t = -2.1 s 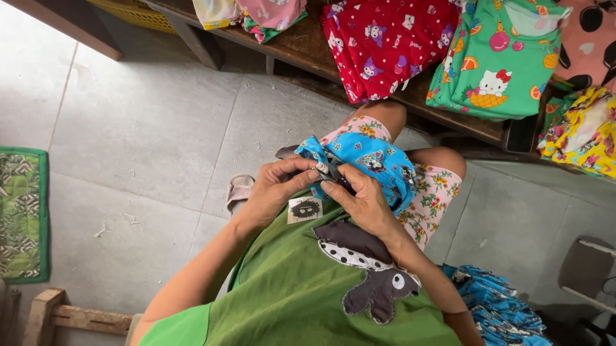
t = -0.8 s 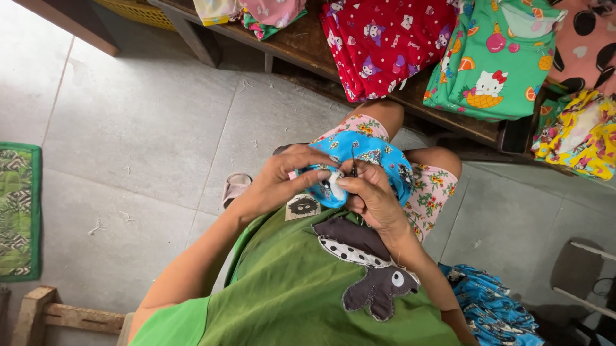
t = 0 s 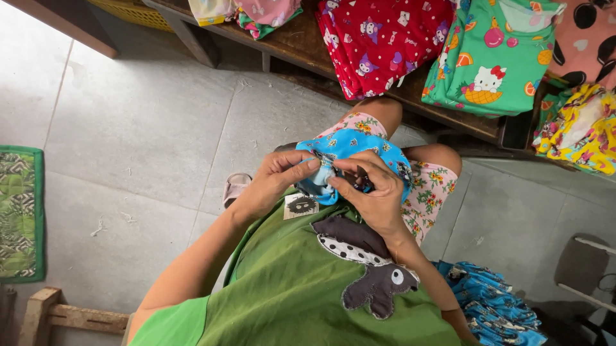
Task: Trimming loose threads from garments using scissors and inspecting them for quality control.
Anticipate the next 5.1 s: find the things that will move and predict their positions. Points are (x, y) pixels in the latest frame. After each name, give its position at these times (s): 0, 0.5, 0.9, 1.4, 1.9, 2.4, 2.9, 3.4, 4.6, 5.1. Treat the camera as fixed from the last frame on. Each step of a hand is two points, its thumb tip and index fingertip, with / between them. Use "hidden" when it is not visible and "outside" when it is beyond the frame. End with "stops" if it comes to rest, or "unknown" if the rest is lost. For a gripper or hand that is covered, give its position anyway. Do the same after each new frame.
blue cartoon-print shirt: (356, 154) (360, 153) (364, 154) (361, 159) (367, 161) (367, 161) (369, 163) (394, 147) (383, 175) (373, 155)
black thread snips: (360, 178) (366, 180) (374, 183) (382, 176) (346, 180) (346, 176) (447, 165) (523, 189) (452, 176) (419, 184)
left hand: (321, 161)/(326, 172) (331, 174)/(329, 177) (336, 175)/(336, 178) (333, 170)/(334, 176) (335, 171)/(335, 177) (334, 171)/(334, 177) (302, 135)/(322, 138) (310, 84)/(318, 78) (414, 138)/(412, 131) (290, 147)/(296, 146)
right hand: (330, 179)/(336, 161) (335, 178)/(340, 175) (339, 182)/(344, 173) (353, 178)/(357, 172) (341, 190)/(350, 201) (345, 186)/(349, 200) (425, 161)/(431, 164) (498, 187)/(507, 185) (433, 174)/(445, 185) (400, 180)/(402, 181)

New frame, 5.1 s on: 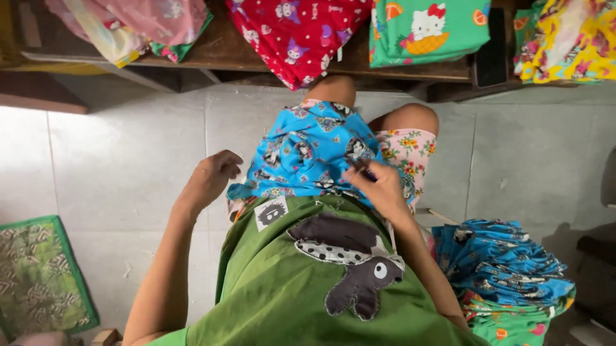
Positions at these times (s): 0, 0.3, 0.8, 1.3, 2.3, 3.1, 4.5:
blue cartoon-print shirt: (308, 156) (303, 159) (303, 147) (302, 150) (296, 153) (283, 163) (290, 150)
black thread snips: (365, 172) (331, 149) (322, 157) (332, 157) (357, 130) (324, 129) (276, 167)
left hand: (234, 168)/(241, 165) (282, 148)/(284, 145) (291, 167)/(292, 159) (305, 165)/(297, 155) (276, 160)/(279, 146) (269, 170)/(272, 163) (247, 167)/(253, 164)
right hand: (343, 173)/(346, 174) (307, 156)/(319, 156) (305, 169)/(308, 166) (320, 171)/(323, 168) (335, 148)/(335, 146) (287, 140)/(290, 131) (264, 177)/(274, 182)

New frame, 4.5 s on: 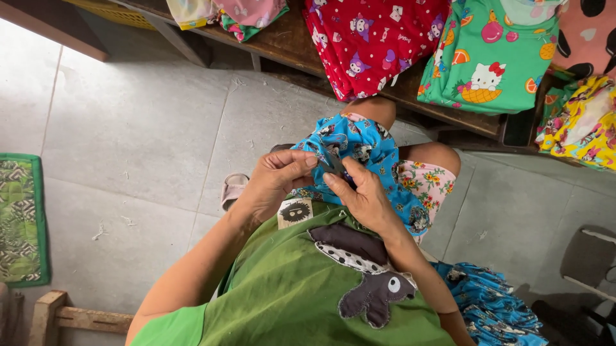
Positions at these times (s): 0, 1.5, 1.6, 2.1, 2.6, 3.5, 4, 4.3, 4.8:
black thread snips: (339, 168) (371, 163) (366, 175) (356, 187) (376, 178) (354, 187) (353, 189) (350, 185) (360, 173)
left hand: (312, 161)/(316, 159) (328, 161)/(332, 166) (327, 160)/(334, 164) (337, 165)/(340, 169) (338, 162)/(338, 168) (334, 169)/(338, 171) (324, 165)/(327, 166) (329, 165)/(333, 167) (320, 165)/(325, 166)
right hand: (327, 175)/(331, 182) (364, 167)/(364, 170) (359, 184)/(362, 184) (345, 195)/(353, 203) (351, 178)/(360, 176) (343, 191)/(355, 203) (341, 194)/(355, 202) (339, 191)/(353, 202) (355, 179)/(353, 195)

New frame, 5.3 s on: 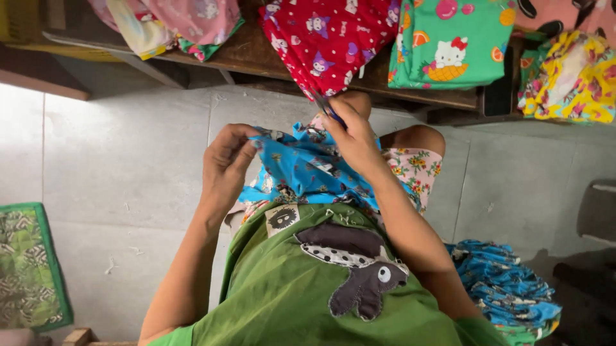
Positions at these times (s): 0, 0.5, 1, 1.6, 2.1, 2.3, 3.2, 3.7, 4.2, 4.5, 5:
blue cartoon-print shirt: (313, 171) (330, 162) (371, 171) (389, 229) outside outside (421, 286) outside (392, 326) (478, 313) (416, 233)
black thread snips: (329, 110) (417, 109) (438, 194) (461, 246) outside (524, 313) (558, 266) outside (471, 284) outside (558, 230)
left hand: (259, 139)/(260, 131) (233, 131)/(234, 129) (388, 170)/(402, 147) (460, 203)/(459, 194) unknown
right hand: (319, 115)/(319, 95) (403, 119)/(404, 119) (415, 199)/(426, 201) (423, 261)/(437, 255) outside (445, 331)/(479, 265) (517, 264)/(527, 239) outside (434, 288)/(442, 278) outside (518, 209)/(533, 233)

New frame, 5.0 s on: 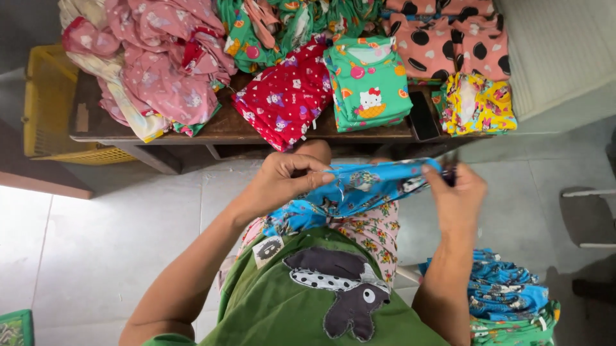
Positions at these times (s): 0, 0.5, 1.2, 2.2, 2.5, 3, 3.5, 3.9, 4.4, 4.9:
blue cartoon-print shirt: (351, 192) (310, 199) (290, 184) (291, 180) (277, 185) (278, 174) (281, 174) (280, 178) (283, 170) (287, 172)
black thread snips: (449, 171) (363, 167) (272, 165) (264, 161) (265, 143) (271, 158) (282, 159) (280, 146) (278, 161) (277, 162)
left hand: (330, 183)/(332, 177) (252, 167)/(261, 174) (271, 189)/(268, 170) (271, 188)/(266, 168) (269, 192)/(264, 169) (271, 184)/(273, 182) (267, 187)/(271, 193) (271, 179)/(278, 178) stops
right hand: (422, 166)/(435, 179) (357, 181)/(370, 187) (283, 191)/(290, 195) (279, 187)/(287, 197) (276, 183)/(274, 157) (286, 186)/(287, 180) (292, 186)/(295, 182) (292, 181)/(297, 169) (295, 190)/(299, 195) (293, 191)/(301, 196)

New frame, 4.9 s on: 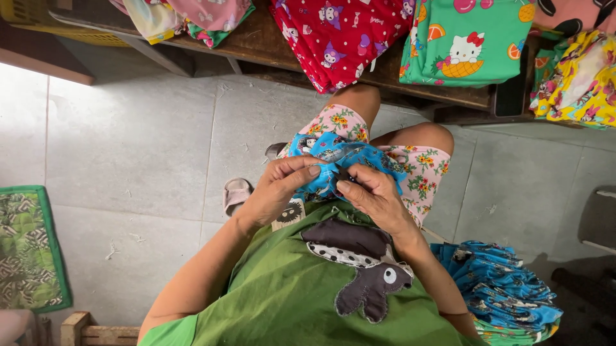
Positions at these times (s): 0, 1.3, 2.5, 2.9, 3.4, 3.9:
blue cartoon-print shirt: (342, 163) (399, 187) (397, 180) (501, 194) (496, 180) (572, 262)
black thread snips: (346, 176) (551, 194) (568, 93) (568, 93) (568, 93) hidden
left hand: (320, 167)/(331, 164) (331, 186)/(337, 181) (342, 155)/(332, 153) (381, 145)/(384, 140) (435, 69)/(431, 78) unknown
right hand: (341, 183)/(349, 190) (494, 174)/(512, 162) (492, 191)/(497, 194) outside (501, 211)/(536, 173) outside

